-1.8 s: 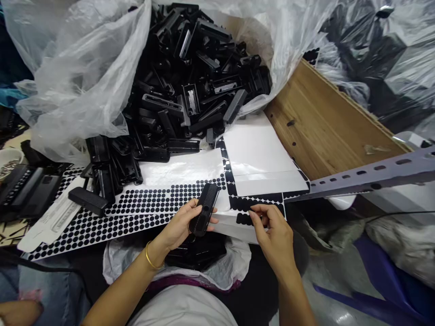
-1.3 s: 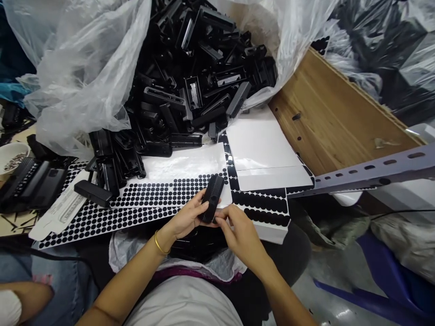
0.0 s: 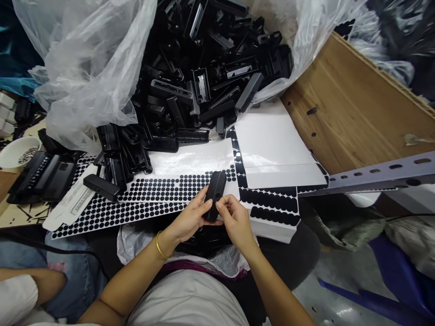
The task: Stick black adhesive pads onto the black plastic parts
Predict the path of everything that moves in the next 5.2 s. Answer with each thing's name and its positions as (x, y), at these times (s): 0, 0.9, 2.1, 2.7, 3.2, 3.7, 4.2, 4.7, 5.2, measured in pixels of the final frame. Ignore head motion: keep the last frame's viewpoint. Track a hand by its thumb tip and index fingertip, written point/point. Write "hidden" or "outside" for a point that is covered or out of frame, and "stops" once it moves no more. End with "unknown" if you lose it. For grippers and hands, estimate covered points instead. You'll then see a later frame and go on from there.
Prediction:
black plastic part: hidden hidden hidden (191, 154) (198, 165) (213, 199) (212, 200) (217, 205) (217, 215)
left hand: (213, 200)/(212, 183) (217, 215)/(213, 182) (157, 170)/(159, 158) (185, 167)/(186, 163) (197, 169)/(198, 170) (213, 186)/(213, 190) (212, 187)/(212, 191) (220, 192)/(221, 194) (222, 199)/(223, 195)
right hand: (217, 202)/(220, 209) (217, 202)/(218, 208) (224, 185)/(222, 186) (224, 189)/(224, 196) (224, 192)/(225, 198) (218, 196)/(218, 201) (217, 197)/(217, 203) (261, 207)/(258, 206) (235, 197)/(235, 204)

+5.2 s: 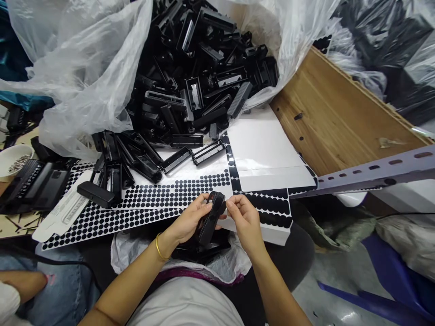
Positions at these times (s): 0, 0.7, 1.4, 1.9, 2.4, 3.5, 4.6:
black plastic part: (211, 218) (205, 220) (202, 220) hidden hidden hidden hidden
black plastic part: (176, 160) (176, 160) (176, 160) (177, 158) (195, 189) (206, 205) (207, 219)
left hand: (216, 202)/(217, 198) (214, 204)/(214, 200) (212, 209)/(212, 203) (187, 171)/(182, 160) (194, 185)/(195, 192) (208, 194)/(211, 200) (212, 205)/(214, 195)
right hand: (227, 199)/(228, 207) (218, 196)/(219, 203) (213, 198)/(215, 205) (219, 194)/(216, 196) (209, 196)/(210, 201) (248, 207)/(247, 207) (221, 196)/(223, 204)

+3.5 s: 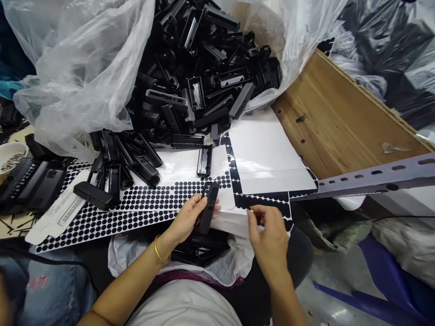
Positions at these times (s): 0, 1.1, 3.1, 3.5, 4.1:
black plastic part: (207, 208) (208, 223) hidden hidden hidden
black plastic part: (205, 160) (205, 160) (200, 167) (196, 190) (206, 201)
left hand: (209, 197)/(211, 202) (213, 208)/(214, 197) (199, 171)/(197, 176) (194, 189)/(196, 197) (202, 199)/(203, 204)
right hand: (249, 210)/(248, 210) (222, 199)/(224, 207) (207, 197)/(206, 198) (209, 195)/(211, 199) (212, 198)/(212, 202)

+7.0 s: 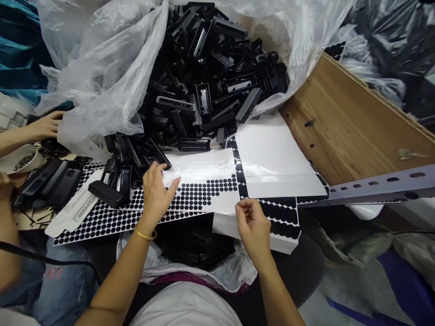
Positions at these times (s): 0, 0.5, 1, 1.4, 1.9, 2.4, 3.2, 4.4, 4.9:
black plastic part: (159, 154) (191, 173) (205, 168) (211, 199) (212, 206) (215, 208) (214, 225) (209, 226) (205, 225)
left hand: (180, 180)/(170, 168) (187, 191)/(192, 188) (211, 173)/(209, 179) (209, 189)/(210, 195) (214, 196)/(212, 200) (217, 196)/(216, 202) (219, 210)/(222, 205) (223, 214)/(218, 208) (217, 217)/(215, 210)
right hand: (238, 205)/(238, 207) (221, 196)/(218, 197) (219, 195)/(218, 193) (222, 197)/(222, 202) (218, 202)/(218, 206) (255, 215)/(253, 214) (229, 204)/(232, 210) (223, 205)/(223, 209) (220, 208)/(222, 209)

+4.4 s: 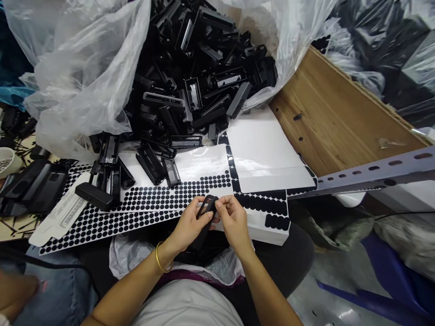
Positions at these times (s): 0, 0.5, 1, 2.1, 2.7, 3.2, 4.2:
black plastic part: (171, 171) (171, 171) (165, 167) (210, 198) (209, 199) (212, 200) (214, 206)
left hand: (216, 210)/(212, 204) (211, 213)/(208, 206) (180, 174)/(171, 159) (216, 208)/(211, 192) (212, 208)/(209, 190) (219, 212)/(213, 201) (212, 208)/(216, 196)
right hand: (216, 201)/(217, 205) (214, 204)/(215, 205) (211, 200)/(208, 202) (218, 202)/(218, 207) (213, 204)/(214, 210) (256, 213)/(254, 213) (217, 210)/(219, 217)

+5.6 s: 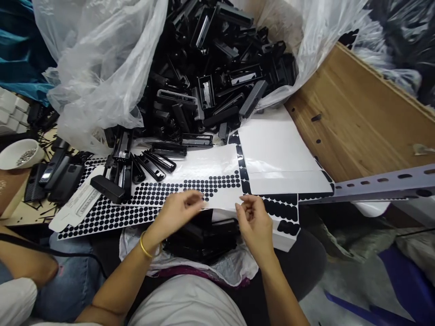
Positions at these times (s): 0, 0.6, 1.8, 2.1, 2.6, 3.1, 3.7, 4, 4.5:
black plastic part: (169, 149) (172, 156) (216, 208) (219, 209) (222, 206) (221, 208) (218, 205) (217, 202) (217, 207)
left hand: (202, 201)/(203, 194) (173, 164)/(175, 164) (219, 196)/(218, 201) (223, 201)/(224, 199) (221, 206)/(224, 193) (220, 207)/(221, 193) (219, 221)/(222, 192) (218, 219)/(219, 187) (216, 227)/(221, 193)
right hand: (238, 204)/(240, 200) (212, 197)/(211, 197) (231, 208)/(230, 210) (287, 222)/(284, 219) (233, 214)/(233, 222) (221, 212)/(224, 219) (220, 209)/(222, 216) (219, 207)/(219, 213) (237, 203)/(248, 185)

